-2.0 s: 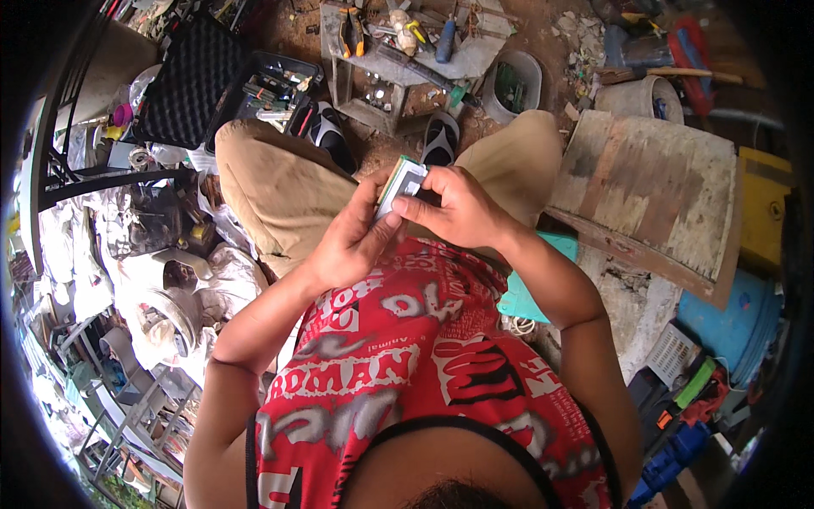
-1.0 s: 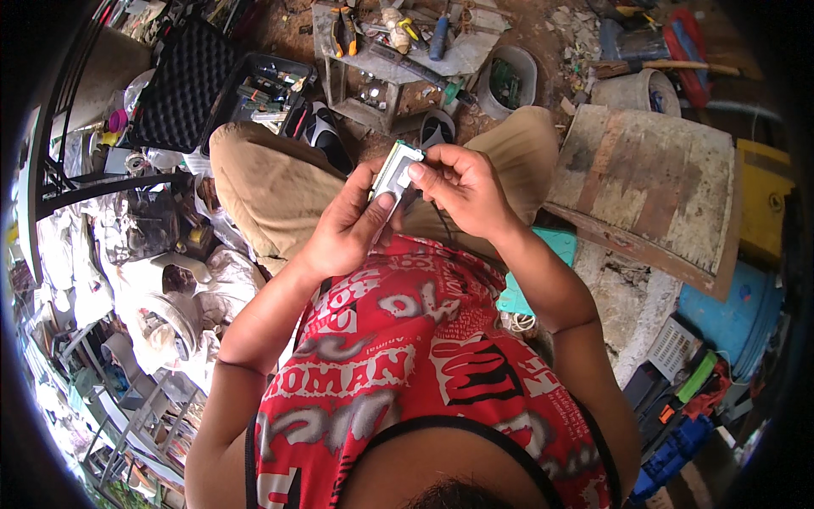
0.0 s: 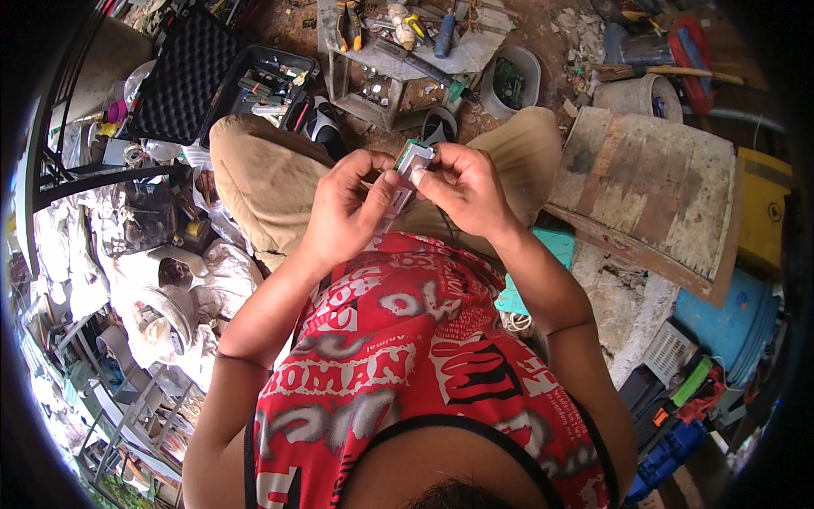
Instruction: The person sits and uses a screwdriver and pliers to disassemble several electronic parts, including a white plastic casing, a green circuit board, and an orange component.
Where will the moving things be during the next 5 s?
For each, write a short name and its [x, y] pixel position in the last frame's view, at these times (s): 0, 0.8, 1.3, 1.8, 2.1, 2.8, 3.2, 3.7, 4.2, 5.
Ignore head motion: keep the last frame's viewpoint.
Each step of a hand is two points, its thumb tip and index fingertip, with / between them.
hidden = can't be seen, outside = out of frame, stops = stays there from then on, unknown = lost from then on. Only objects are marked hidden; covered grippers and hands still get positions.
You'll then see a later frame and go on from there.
RAM module with silver heat spreader: [402, 185] [407, 199] [411, 195] [418, 198] [420, 200] [419, 189] [413, 192] [415, 191] [418, 207] [414, 177]
left hand: [393, 179]/[394, 168] [394, 186]/[388, 185] [399, 190]/[393, 184] [405, 212]/[397, 203] [411, 218]/[401, 204] [418, 206]/[403, 194] [411, 211]/[399, 203] [412, 214]/[404, 198] [399, 203]/[411, 188] [415, 203]/[406, 187]
right hand: [415, 177]/[417, 177] [416, 195]/[418, 159] [415, 190]/[422, 170] [426, 208]/[427, 174] [424, 211]/[429, 179] [416, 200]/[427, 183] [415, 201]/[422, 176] [411, 204]/[425, 187] [429, 204]/[429, 169] [414, 188]/[423, 176]

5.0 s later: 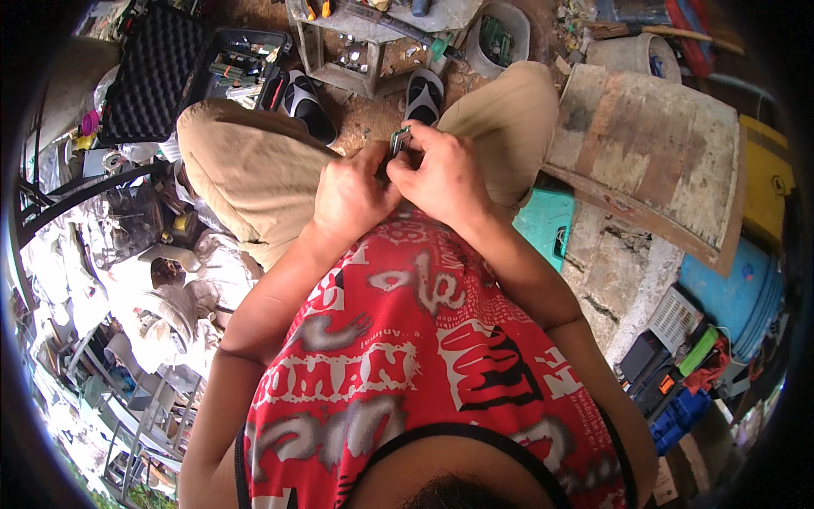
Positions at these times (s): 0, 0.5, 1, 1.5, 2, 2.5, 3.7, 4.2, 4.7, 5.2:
RAM module with silver heat spreader: [398, 145] [392, 159] [371, 154] [358, 158] [347, 104] [372, 184] [377, 124] [363, 67] [354, 30] [352, 31]
yellow and black screwdriver: outside outside outside outside outside outside [239, 45] outside [345, 2] [372, 14]
left hand: [402, 173]/[390, 156] [390, 167]/[383, 160] [359, 141]/[365, 141] [346, 148]/[352, 144] [335, 99]/[340, 99] [373, 174]/[380, 169] [374, 119]/[367, 110] [353, 36]/[345, 32] [361, 38]/[346, 31] [362, 37]/[344, 33]
right hand: [398, 157]/[408, 143] [401, 152]/[404, 138] [436, 130]/[435, 108] [437, 118]/[439, 93] outside outside [257, 57]/[192, 31] outside outside [383, 25]/[386, 19]

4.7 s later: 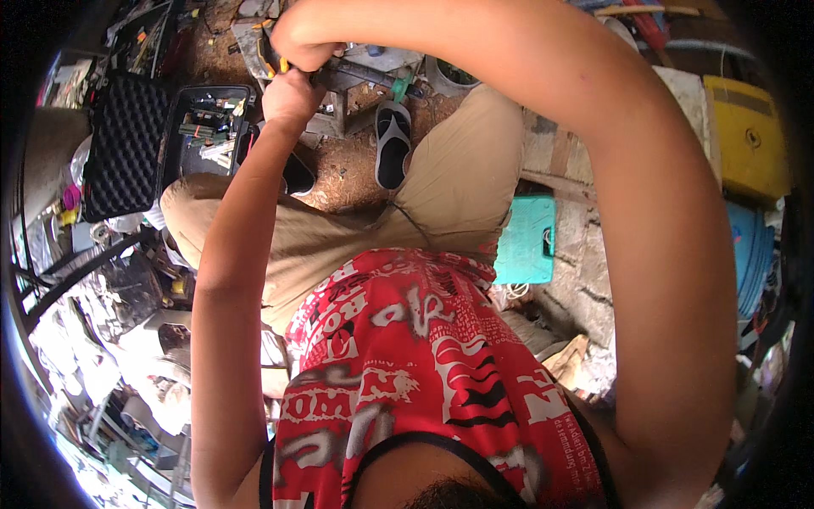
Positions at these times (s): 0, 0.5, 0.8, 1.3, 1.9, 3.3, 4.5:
RAM module with silver heat spreader: [313, 79] [311, 81] [313, 75] [312, 77] [311, 80] [292, 79] [258, 145]
yellow and black screwdriver: [300, 63] [328, 67] [342, 70] hidden hidden hidden [402, 89]
long black tool with green collar: [371, 76] [371, 76] [371, 76] [371, 76] [371, 76] [366, 122] [382, 145]
left hand: [321, 87]/[305, 81] [322, 86]/[304, 83] [321, 86]/[305, 82] [325, 84]/[303, 89] [319, 84]/[313, 81] [287, 75]/[289, 99] [247, 147]/[274, 133]
right hand: [308, 56]/[313, 49] [341, 77]/[342, 70] [377, 75]/[373, 71] [327, 74]/[323, 65] [292, 73]/[291, 57] [369, 90]/[370, 84] [380, 98]/[377, 92]

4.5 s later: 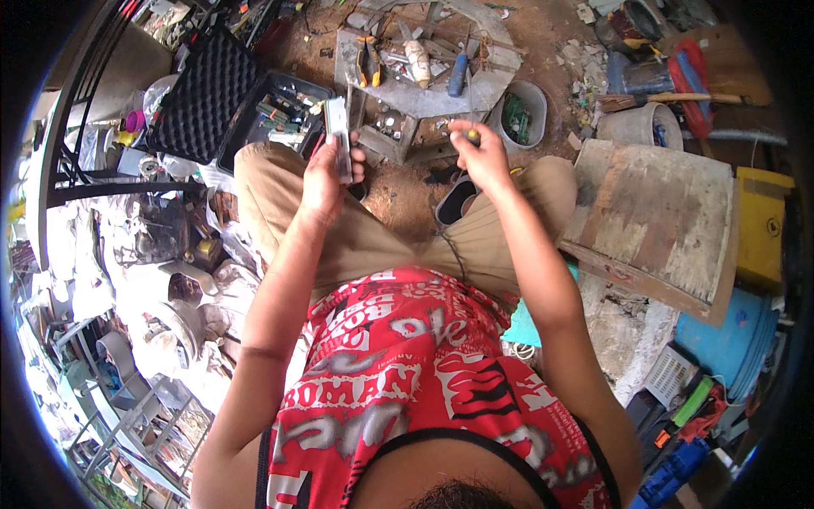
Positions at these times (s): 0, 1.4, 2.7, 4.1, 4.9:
RAM module with silver heat spreader: [338, 140] [398, 135] stops
yellow and black screwdriver: [472, 131] [468, 186] [473, 175] [487, 161] [487, 164]
left hand: [329, 137]/[355, 135] [367, 122]/[375, 108] [383, 133]/[392, 116] [390, 144]/[393, 114] [389, 145]/[390, 113]
right hand: [452, 134]/[450, 128] [433, 175]/[441, 159] [440, 166]/[432, 156] [452, 155]/[443, 148] [451, 160]/[444, 147]

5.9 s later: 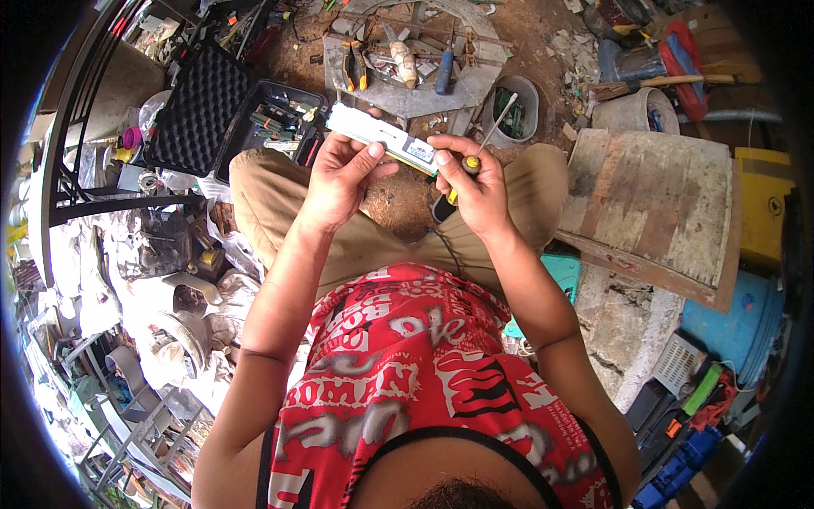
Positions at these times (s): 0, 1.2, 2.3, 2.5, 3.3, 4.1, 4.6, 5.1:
RAM module with silver heat spreader: [384, 140] [384, 140] [443, 161] stops
yellow and black screwdriver: [476, 159] [475, 160] [509, 168] stops
left hand: [375, 146]/[375, 114] [383, 157]/[379, 116] [426, 187]/[417, 132] stops
right hand: [440, 156]/[431, 145] [441, 156]/[432, 144] [490, 160]/[480, 134] stops

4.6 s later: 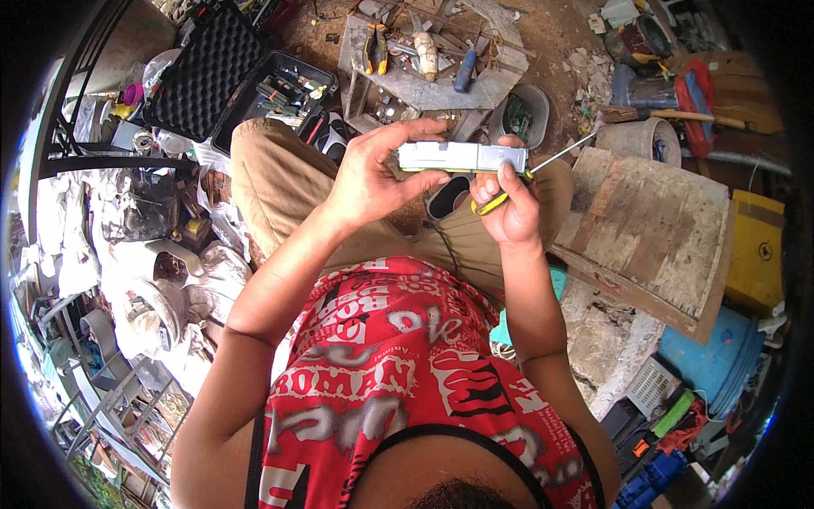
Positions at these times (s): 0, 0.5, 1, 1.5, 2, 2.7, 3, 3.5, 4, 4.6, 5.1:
RAM module with silver heat spreader: [463, 158] [463, 159] [443, 122] [442, 132] [398, 110] [413, 100] [422, 100] [427, 97] stops
yellow and black screwdriver: [525, 176] [525, 175] [517, 155] [481, 139] [486, 86] hidden hidden hidden hidden hidden hidden
blue-handled screwdriver: [466, 70] [466, 70] [466, 70] [466, 70] [466, 70] [466, 68] [483, 46] [500, 43] [492, 35] [487, 29] [481, 26]
left hand: [443, 181]/[440, 124] [442, 180]/[440, 127] [402, 125]/[433, 136] [423, 152]/[437, 144] [398, 101]/[380, 94] [413, 110]/[396, 91] [413, 109]/[416, 98] [428, 105]/[428, 96] [429, 102]/[428, 94] stops
right hand: [507, 167]/[500, 141] [508, 167]/[499, 140] [484, 142]/[478, 117] [452, 127]/[449, 123] [473, 92]/[486, 73] [483, 86]/[461, 69] [492, 60]/[484, 40] [493, 55]/[517, 33] [482, 49]/[509, 23] [479, 40]/[501, 15] [472, 36]/[494, 11]

